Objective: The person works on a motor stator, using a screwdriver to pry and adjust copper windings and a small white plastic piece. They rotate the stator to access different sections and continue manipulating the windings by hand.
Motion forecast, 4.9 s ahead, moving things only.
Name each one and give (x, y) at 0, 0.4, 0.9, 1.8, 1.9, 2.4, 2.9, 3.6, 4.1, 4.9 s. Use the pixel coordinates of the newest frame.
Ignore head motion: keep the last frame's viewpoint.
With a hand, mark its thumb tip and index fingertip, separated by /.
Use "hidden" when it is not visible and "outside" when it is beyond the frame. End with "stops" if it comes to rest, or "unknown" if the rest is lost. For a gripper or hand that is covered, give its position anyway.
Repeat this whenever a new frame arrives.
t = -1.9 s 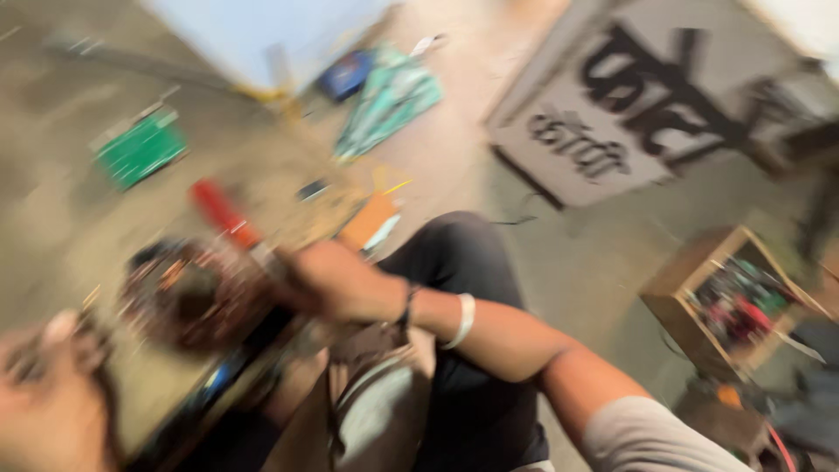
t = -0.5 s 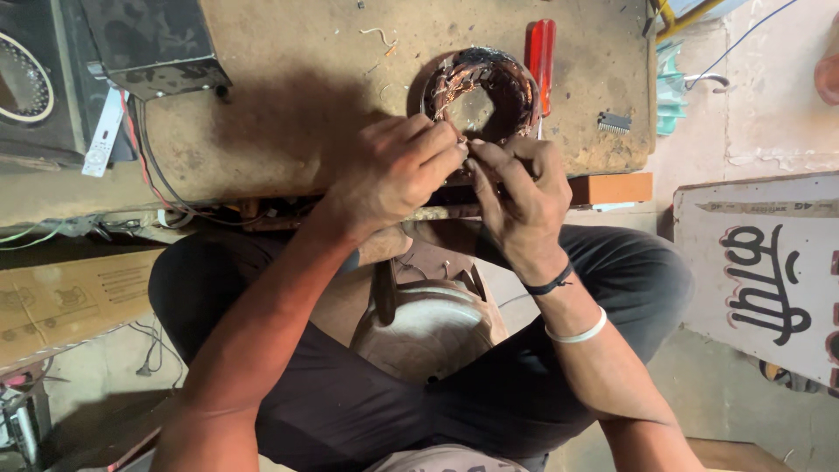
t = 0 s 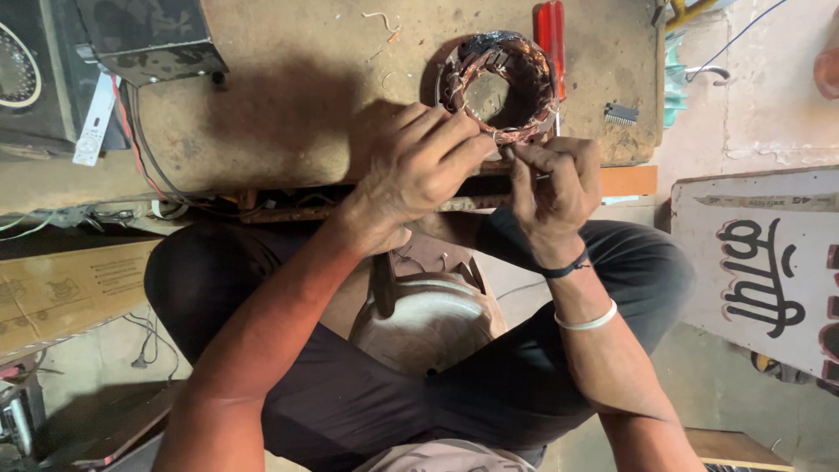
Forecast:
copper-wound motor stator: (496, 89) (510, 84) (508, 97) (503, 92) (501, 90) (490, 82) (464, 86) (444, 83) (439, 77) (429, 77)
left hand: (489, 150)/(491, 137) (497, 147)/(509, 121) (497, 150)/(492, 135) (475, 127)/(478, 114) (477, 124)/(476, 112) (468, 112)/(476, 99) (455, 126)/(458, 111) (439, 125)/(446, 109) (463, 135)/(465, 97) (453, 136)/(445, 103)
right hand: (507, 140)/(519, 134) (507, 166)/(518, 150) (509, 178)/(513, 162) (496, 157)/(515, 122) (492, 156)/(511, 121) (484, 149)/(500, 113) (472, 147)/(488, 105) (468, 140)/(484, 99) (468, 126)/(484, 117) (458, 122)/(474, 117)

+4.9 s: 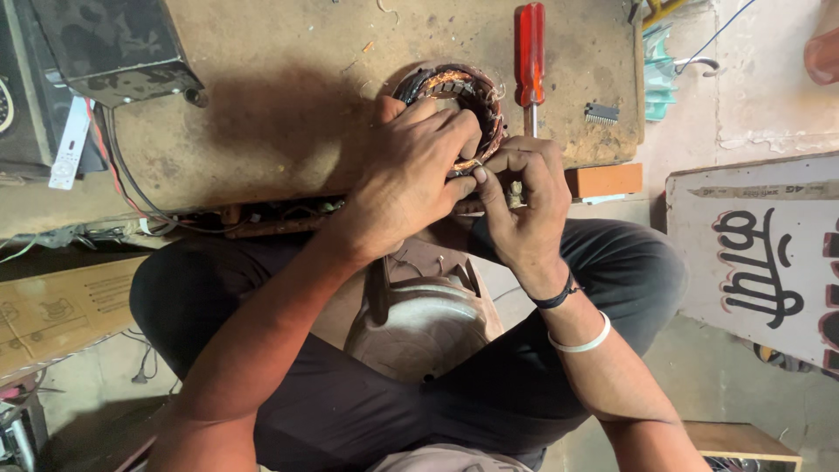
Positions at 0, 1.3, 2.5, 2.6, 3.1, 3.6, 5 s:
copper-wound motor stator: (446, 121) (434, 105) (436, 106) (436, 104) (433, 100) (416, 92) (411, 78)
left hand: (474, 183)/(466, 150) (439, 177)/(426, 164) (395, 165)/(416, 159) (400, 168)/(424, 157) (414, 136)/(427, 142) (387, 138)/(389, 121) (394, 124)/(402, 111)
right hand: (480, 168)/(499, 164) (467, 161)/(484, 151) (457, 166)/(465, 153) (454, 167)/(463, 150) (445, 166)/(454, 149) (430, 165)/(432, 147) (415, 153)/(412, 131)

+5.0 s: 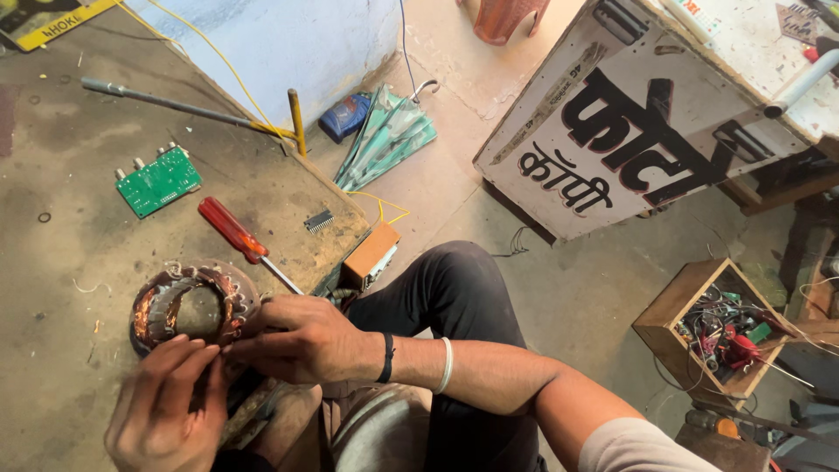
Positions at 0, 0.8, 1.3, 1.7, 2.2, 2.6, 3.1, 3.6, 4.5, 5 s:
copper-wound motor stator: (195, 315) (192, 315) (186, 311) (186, 312) (188, 305) (187, 304) (183, 307) (183, 308) (181, 311) (175, 308)
left hand: (216, 358)/(209, 347) (220, 349)/(209, 352) (228, 334)/(210, 322) (229, 328)/(227, 321) (212, 346)/(203, 327) (193, 348)/(194, 330) (197, 355)/(186, 348) (197, 346)/(184, 345) (194, 356)/(187, 347) (203, 343)/(188, 333)
right hand: (256, 364)/(232, 355) (252, 356)/(229, 346) (247, 350)/(223, 340) (255, 348)/(230, 340) (245, 349)/(227, 337) (245, 347)/(225, 335) (242, 349)/(221, 337) (238, 350)/(219, 340) (237, 354)/(232, 348) (243, 322)/(229, 311)

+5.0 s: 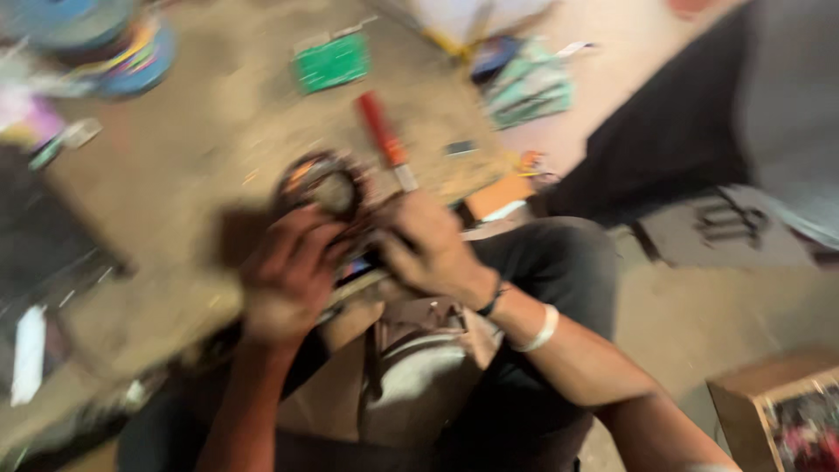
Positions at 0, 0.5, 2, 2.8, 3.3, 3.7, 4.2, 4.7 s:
copper-wound motor stator: (328, 199) (299, 197) (279, 197) (278, 196) (286, 195) (293, 197) (293, 197) (286, 196)
left hand: (338, 241)/(332, 227) (322, 246)/(302, 237) (288, 240)/(280, 227) (286, 236)/(279, 227) (294, 230)/(288, 223) (299, 230)/(293, 227) (255, 216)/(243, 216) (286, 253)/(262, 232)
right hand: (381, 235)/(375, 220) (355, 226)/(353, 214) (316, 234)/(311, 225) (322, 226)/(320, 219) (325, 233)/(318, 230) (339, 238)/(335, 230) (343, 224)/(342, 219) (335, 224)/(333, 217)

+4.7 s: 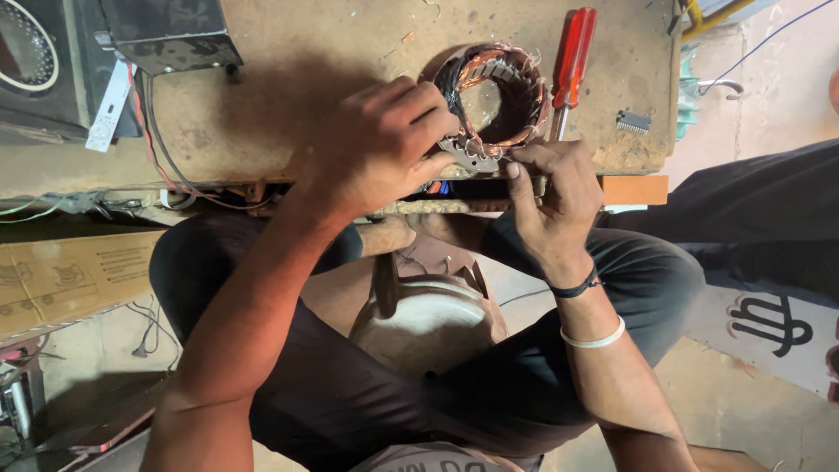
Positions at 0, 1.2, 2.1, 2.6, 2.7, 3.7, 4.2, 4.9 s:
left hand: (448, 166)/(445, 131) (456, 160)/(445, 131) (444, 152)/(454, 143) (407, 151)/(416, 149) (415, 155)/(426, 151) (436, 180)/(439, 164) (448, 171)/(455, 131) (460, 165)/(469, 129)
right hand: (513, 162)/(522, 153) (489, 178)/(495, 162) (487, 196)/(494, 168) (492, 200)/(501, 173) (491, 200)/(500, 172) (479, 192)/(485, 166) (576, 209)/(521, 202) (478, 189)/(488, 179)

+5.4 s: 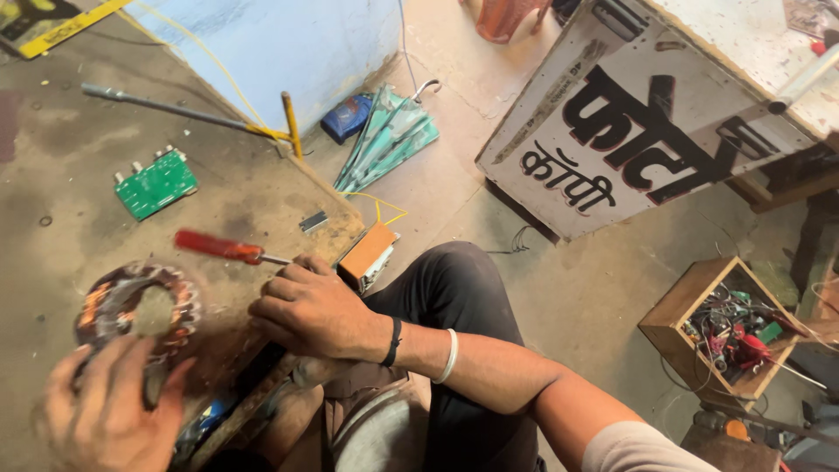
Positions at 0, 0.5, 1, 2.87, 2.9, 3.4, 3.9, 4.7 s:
copper-wound motor stator: (140, 317) (137, 318) (139, 321) (141, 325) (141, 325) (152, 339) (157, 442) outside
red-handled screwdriver: (239, 252) (222, 260) stops
right hand: (261, 330)/(257, 316) (264, 343)/(262, 327) (264, 350)/(264, 337) (279, 359)/(270, 347) (279, 358)/(269, 347) (263, 363)/(260, 351) (255, 464)/(256, 444) (404, 389)/(391, 357)

